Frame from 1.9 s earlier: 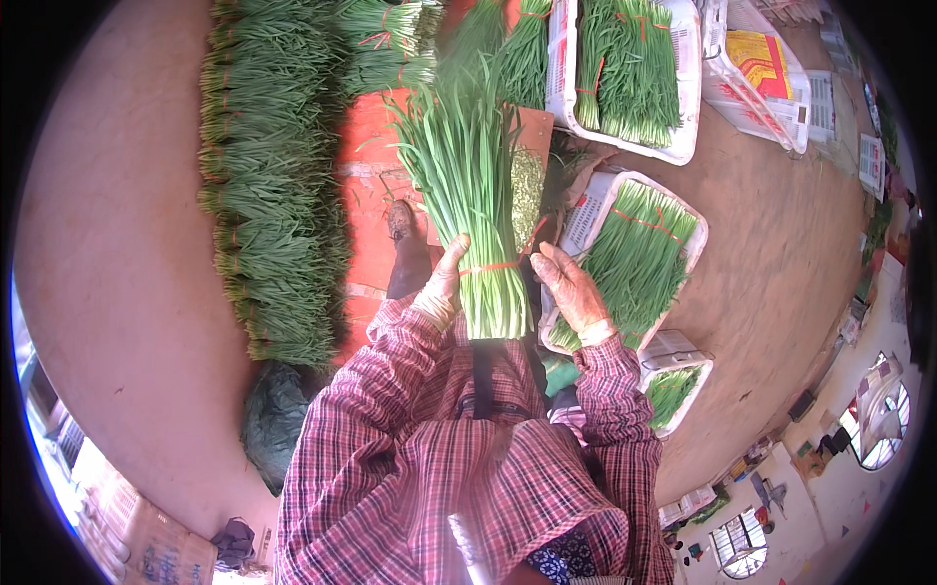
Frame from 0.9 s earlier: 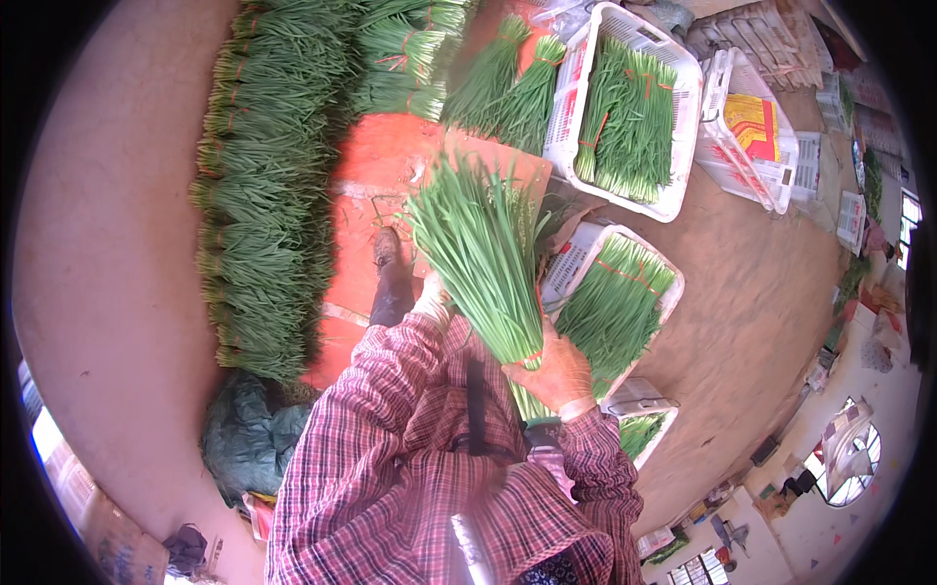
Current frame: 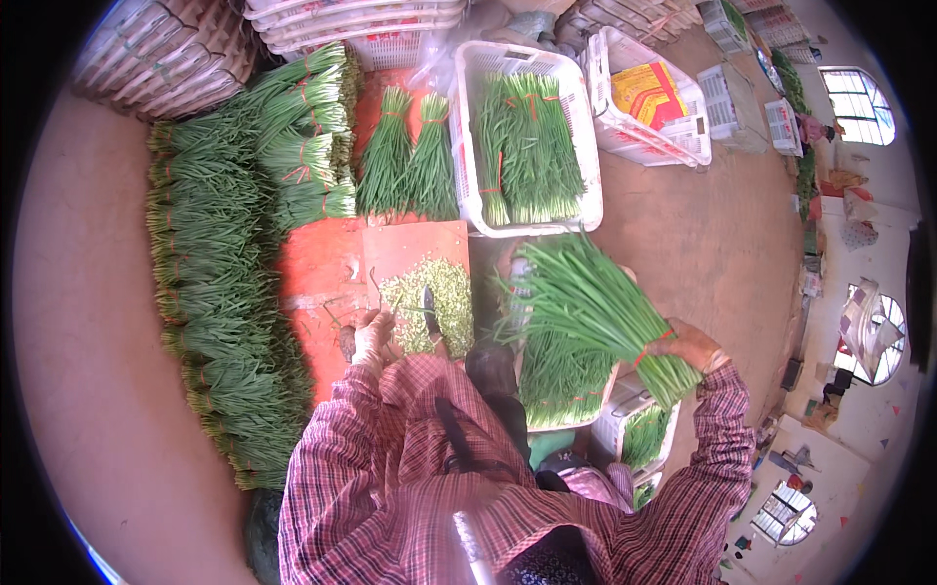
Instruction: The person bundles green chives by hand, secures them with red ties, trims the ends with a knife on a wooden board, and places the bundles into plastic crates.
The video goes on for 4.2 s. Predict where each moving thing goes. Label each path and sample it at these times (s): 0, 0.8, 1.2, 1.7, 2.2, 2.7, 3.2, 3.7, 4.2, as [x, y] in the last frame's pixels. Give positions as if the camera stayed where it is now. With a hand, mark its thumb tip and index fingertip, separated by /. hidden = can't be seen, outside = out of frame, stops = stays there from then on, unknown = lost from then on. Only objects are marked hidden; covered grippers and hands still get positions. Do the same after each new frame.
chive bundle with red tie: [600, 310] [508, 155] [509, 171] [502, 157] [502, 156] stops
left hand: [381, 314]/[379, 310] [504, 198]/[488, 177] [526, 168]/[522, 138] [518, 175]/[517, 148] [518, 171]/[516, 144] [501, 254]/[494, 228] [458, 332]/[444, 328] [404, 327]/[398, 324] [321, 246]/[324, 251]
right hand: [647, 342]/[645, 324] [506, 201]/[516, 196] [500, 206]/[510, 197] [500, 204]/[509, 198] [498, 204]/[507, 194] [509, 226]/[526, 211] [469, 235]/[485, 215] [472, 210]/[481, 198] [476, 185]/[486, 183]

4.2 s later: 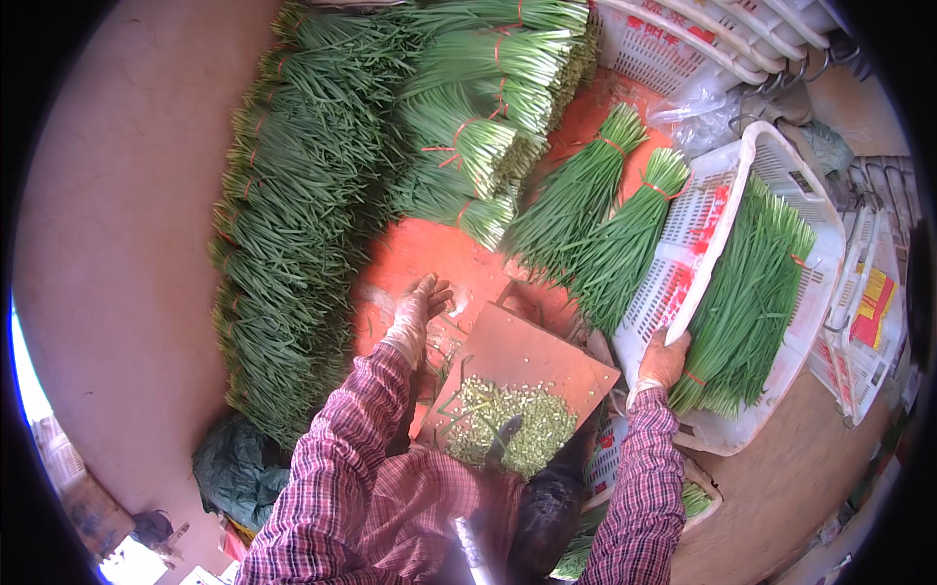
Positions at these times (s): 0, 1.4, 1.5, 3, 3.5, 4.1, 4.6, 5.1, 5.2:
chive bundle with red tie: [498, 15] [468, 21] [471, 26] [404, 380] [408, 366] [457, 373] [465, 356] [459, 351] [459, 351]
knife with dark blade: [502, 440] hidden hidden hidden [502, 430] [527, 478] [526, 468] [523, 437] [524, 438]
left hand: [431, 275]/[434, 275] [510, 41]/[509, 8] [514, 47]/[517, 10] [289, 368]/[344, 336] [416, 395]/[438, 360] [473, 405]/[509, 362] [509, 399]/[547, 354] [519, 399]/[533, 355] [517, 396]/[532, 356]
right hand: [663, 327]/[675, 328] [650, 360]/[666, 358] [651, 358]/[665, 359] [518, 512]/[527, 500] [479, 442]/[489, 441] [497, 489]/[515, 479] [503, 472]/[526, 463] [505, 448]/[511, 448] [508, 447]/[510, 449]

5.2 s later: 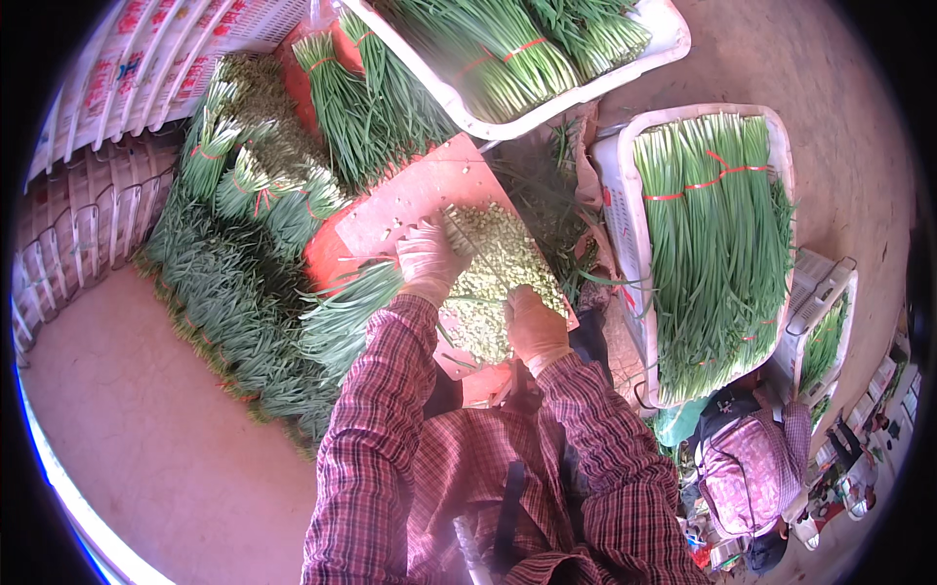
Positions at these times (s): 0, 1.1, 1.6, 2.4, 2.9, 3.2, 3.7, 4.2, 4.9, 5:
chive bundle with red tie: [388, 281] [387, 276] [379, 349] [295, 431] [278, 420] [279, 436] [333, 384] [334, 440] [319, 435] [309, 434]
knife with dark blade: [499, 278] [495, 266] [465, 288] [465, 288] [465, 288] [465, 288] [465, 288] [465, 288] hidden hidden
left hand: [469, 256]/[432, 218] [460, 257]/[435, 208] [485, 439]/[511, 419] [333, 486]/[373, 413] [374, 474]/[376, 413] [350, 487]/[361, 432] [339, 412]/[368, 375] [369, 421]/[383, 390] [378, 452]/[372, 415] [366, 470]/[357, 428]
right hand: [507, 301]/[516, 300] [501, 304]/[514, 297] [449, 343]/[452, 357] [331, 511]/[366, 440] [295, 488]/[297, 462] [316, 502]/[322, 480] outside [407, 539]/[366, 506] [361, 509]/[352, 484] [366, 509]/[358, 454]

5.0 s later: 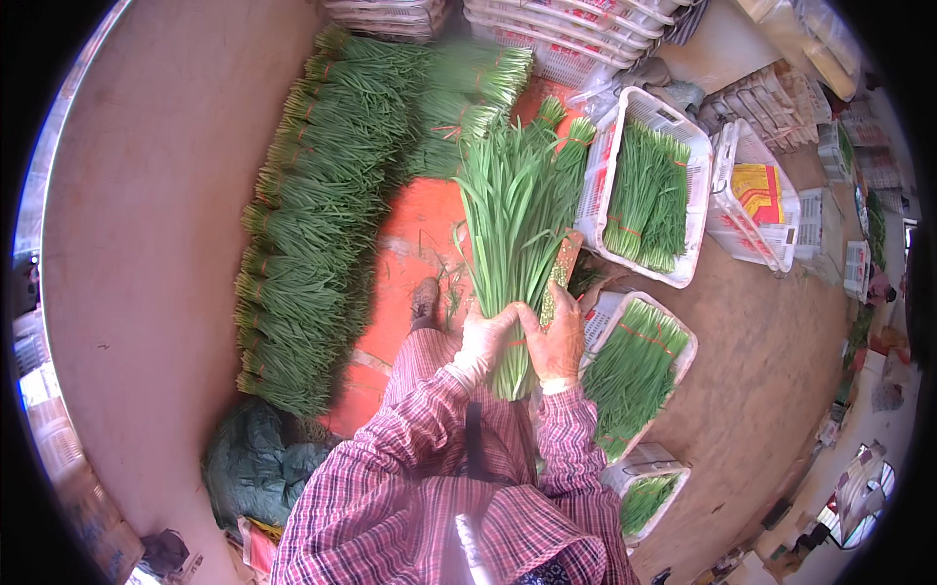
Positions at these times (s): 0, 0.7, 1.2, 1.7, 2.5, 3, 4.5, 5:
chive bundle with red tie: [509, 266] [523, 258] [531, 255] [524, 264] [547, 286] [544, 268] [507, 307] [492, 321]
left hand: [517, 304]/[504, 287] [518, 299]/[512, 279] [527, 299]/[518, 274] [525, 296]/[515, 276] [535, 330]/[527, 305] [537, 310]/[524, 282] [489, 284]/[509, 286] [459, 286]/[491, 279]
right hand: [517, 317]/[554, 290] [544, 319]/[558, 291] [539, 276]/[546, 274] [557, 280]/[563, 276] [633, 257]/[635, 255] [545, 297]/[561, 277] [528, 356]/[548, 330] [515, 394]/[548, 350]

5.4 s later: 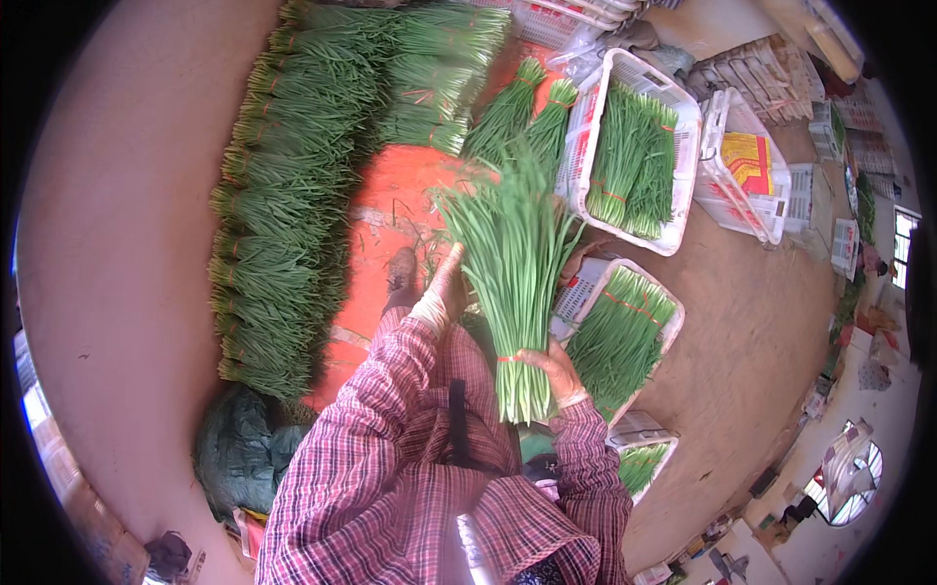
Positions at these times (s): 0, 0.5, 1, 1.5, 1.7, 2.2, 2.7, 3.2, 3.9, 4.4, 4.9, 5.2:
chive bundle with red tie: [517, 292] [527, 309] [528, 316] [561, 322] [580, 332] [618, 422] [655, 380] [651, 354] [638, 361] [634, 363] [640, 352] [639, 350]
left hand: [455, 244]/[480, 253] [484, 332]/[497, 339] [526, 279]/[535, 288] [522, 315]/[511, 315] [545, 350]/[540, 332] [633, 340]/[623, 317] [644, 334]/[655, 326] [634, 328]/[646, 316] [659, 344]/[665, 341] [656, 339]/[657, 334] [647, 338]/[650, 334] [645, 339]/[650, 335]
right hand: [525, 351]/[526, 325] [532, 358]/[511, 340] [517, 377]/[510, 349] [541, 352]/[533, 345] [562, 379]/[591, 357] [593, 436]/[609, 433] [644, 380]/[652, 384] [644, 334]/[661, 342] [646, 329]/[651, 334] [633, 347]/[646, 357] [621, 349]/[638, 358] [616, 351]/[633, 358]

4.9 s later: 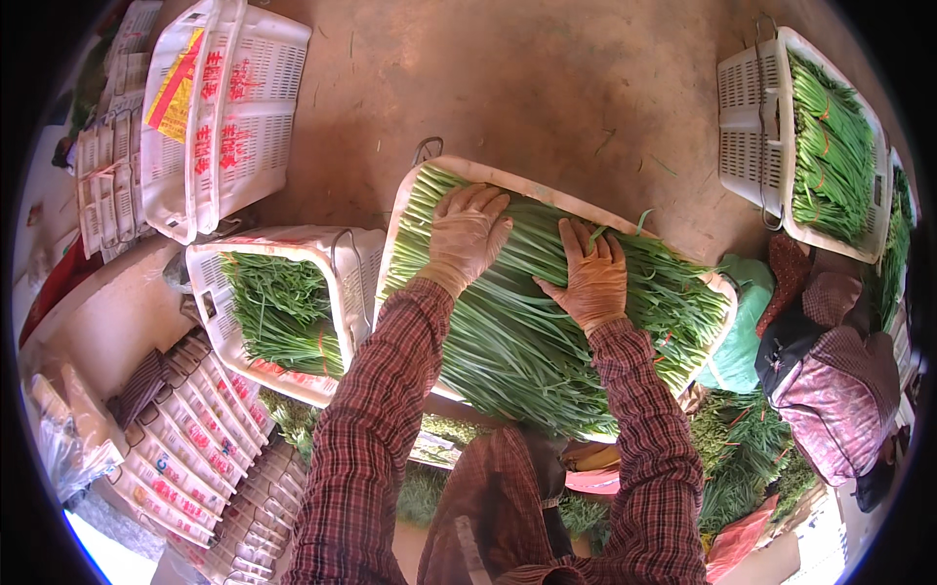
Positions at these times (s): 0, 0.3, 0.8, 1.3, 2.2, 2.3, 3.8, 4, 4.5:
left hand: [512, 220]/[507, 195] [516, 217]/[510, 194] [507, 221]/[503, 196] [520, 218]/[512, 188] [519, 292]/[501, 248] [522, 291]/[505, 247] [506, 539]/[506, 520] [498, 545]/[497, 529] outside/[499, 567]
right hand: [544, 278]/[569, 220] [551, 279]/[572, 218] [546, 283]/[566, 223] [580, 286]/[603, 230] [611, 340]/[618, 335] [612, 340]/[620, 335] [505, 548]/[511, 531] [484, 573]/[492, 557] outside/[521, 580]

